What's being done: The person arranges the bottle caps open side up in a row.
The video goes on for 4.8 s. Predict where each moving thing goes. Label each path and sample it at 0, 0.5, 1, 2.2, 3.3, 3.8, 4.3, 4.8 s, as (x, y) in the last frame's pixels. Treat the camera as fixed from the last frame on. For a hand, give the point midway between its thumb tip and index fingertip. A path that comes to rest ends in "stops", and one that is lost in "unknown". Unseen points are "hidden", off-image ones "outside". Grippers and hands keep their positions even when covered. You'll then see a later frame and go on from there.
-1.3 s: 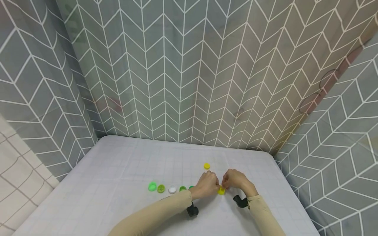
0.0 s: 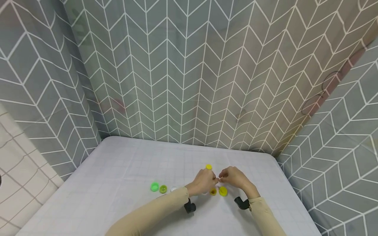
small yellow bottle cap: (209, 167) (209, 167) (209, 167) (209, 168) (210, 167) (211, 166) (218, 171) (227, 177)
left hand: (216, 185) (214, 174) (207, 169) (206, 171) (210, 170) (211, 170) (217, 172) (226, 177)
right hand: (219, 182) (215, 172) (213, 167) (208, 171) (210, 169) (210, 168) (219, 172) (228, 177)

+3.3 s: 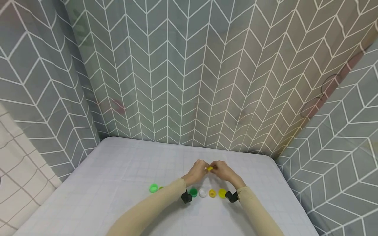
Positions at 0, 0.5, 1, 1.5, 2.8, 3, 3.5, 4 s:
small yellow bottle cap: (210, 168) (211, 168) (218, 173) (227, 179) (237, 188) (235, 190) (232, 192) (232, 192)
left hand: (209, 171) (211, 171) (216, 173) (225, 179) (234, 186) (233, 188) (229, 189) (230, 191)
right hand: (209, 171) (210, 170) (218, 174) (227, 179) (238, 188) (237, 189) (234, 191) (234, 192)

